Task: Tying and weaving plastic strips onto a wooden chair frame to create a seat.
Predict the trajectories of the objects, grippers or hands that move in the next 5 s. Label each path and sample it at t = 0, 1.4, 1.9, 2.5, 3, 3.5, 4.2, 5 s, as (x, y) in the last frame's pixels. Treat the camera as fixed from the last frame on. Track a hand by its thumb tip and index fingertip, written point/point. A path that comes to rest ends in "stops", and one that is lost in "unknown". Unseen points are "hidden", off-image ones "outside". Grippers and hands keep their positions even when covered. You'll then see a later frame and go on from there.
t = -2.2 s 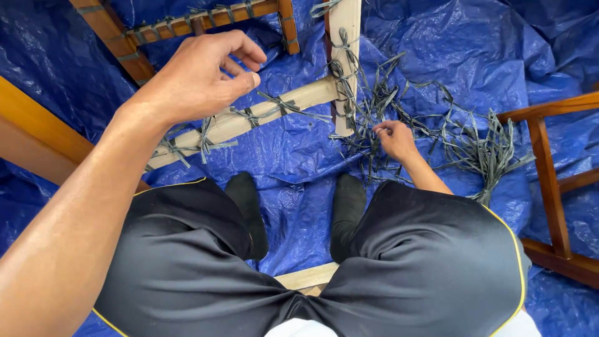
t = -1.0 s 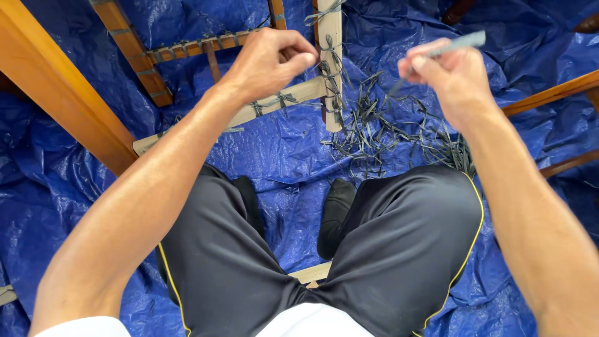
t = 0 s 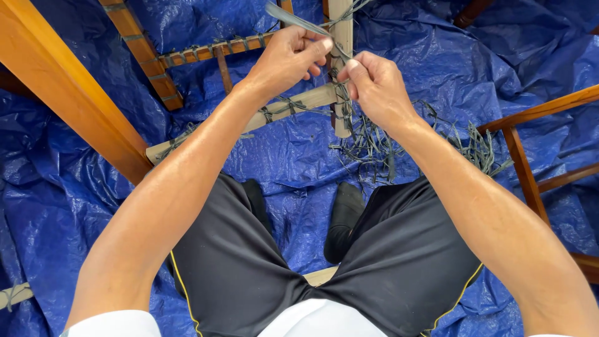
grey plastic strip: (335, 45) (316, 102) (318, 93) (310, 87) (311, 99) (312, 100) (311, 100) (316, 80)
left hand: (328, 47)/(325, 43) (307, 78)/(304, 81) (316, 92)/(308, 86) (313, 97)/(307, 95) (310, 78)/(300, 85) (306, 75)/(302, 84) (306, 74)/(300, 81) (314, 87)/(314, 80)
right hand: (346, 66)/(340, 83) (314, 115)/(309, 119) (328, 86)/(330, 99) (311, 53)/(306, 61) (329, 108)/(326, 116) (310, 121)/(309, 115) (313, 120)/(309, 123) (327, 75)/(333, 81)

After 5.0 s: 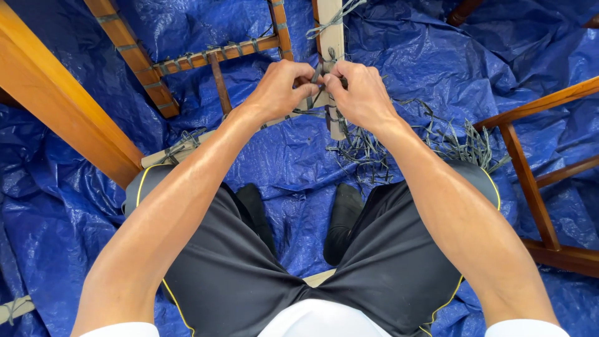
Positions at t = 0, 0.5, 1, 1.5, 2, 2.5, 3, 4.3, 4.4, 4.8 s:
grey plastic strip: (317, 82) (318, 82) (318, 94) (311, 89) (310, 92) (313, 92) (310, 97) (311, 95) (308, 91) (306, 91)
left hand: (315, 90)/(315, 83) (315, 81)/(311, 76) (319, 85)/(310, 80) (320, 66)/(316, 65) (305, 92)/(306, 90) (314, 78)/(309, 88) (297, 63)/(300, 79) (314, 74)/(310, 74) stops
right hand: (328, 78)/(335, 84) (327, 80)/(324, 79) (320, 84)/(320, 86) (311, 82)/(310, 89) (312, 92)/(315, 89) (316, 89)/(320, 82) (327, 116)/(327, 116) (319, 92)/(321, 88) (316, 100)/(316, 94) (308, 107)/(311, 94)

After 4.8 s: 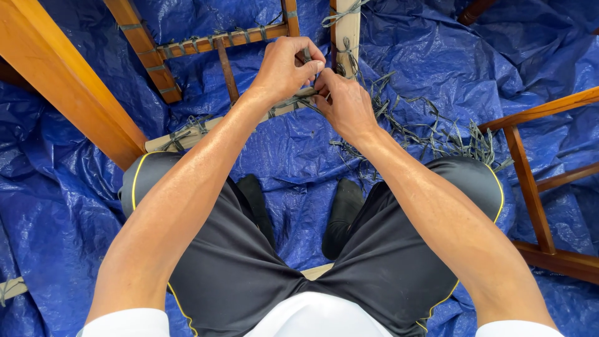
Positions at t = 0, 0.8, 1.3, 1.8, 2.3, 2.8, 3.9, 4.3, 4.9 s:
left hand: (322, 64)/(319, 62) (306, 56)/(303, 50) (300, 63)/(298, 58) (300, 90)/(303, 84) (317, 67)/(318, 59) (308, 83)/(307, 77) (306, 83)/(307, 79) (306, 83)/(306, 80) (309, 91)/(308, 85)
right hand: (316, 101)/(319, 87) (316, 100)/(318, 91) (321, 106)/(320, 97) (320, 80)/(324, 82) (314, 88)/(315, 88) (319, 76)/(319, 79) (318, 85)/(320, 82) (316, 87)/(319, 85) (321, 84)/(317, 90)

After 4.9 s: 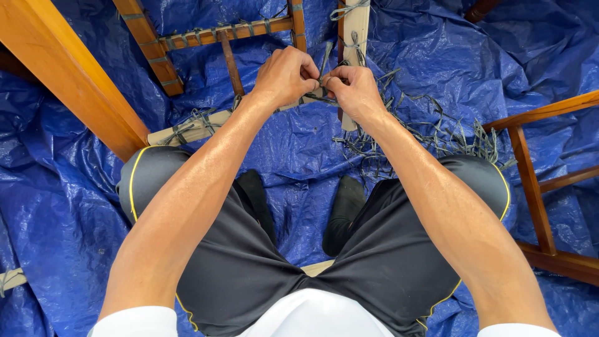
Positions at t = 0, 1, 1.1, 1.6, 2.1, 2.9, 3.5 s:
grey plastic strip: (321, 82) (316, 84) (318, 85) (323, 83) (323, 85) (320, 98) (320, 98)
left hand: (314, 85)/(313, 79) (310, 85)/(307, 82) (310, 86)/(307, 82) (311, 85)/(308, 82) (305, 81)/(300, 79) (221, 19)/(220, 8) (123, 221)/(138, 185)
right hand: (327, 79)/(322, 84) (322, 81)/(320, 83) (323, 78)/(321, 82) (328, 76)/(336, 81) (339, 82)/(347, 83) (352, 49)/(361, 67) (386, 140)/(396, 151)

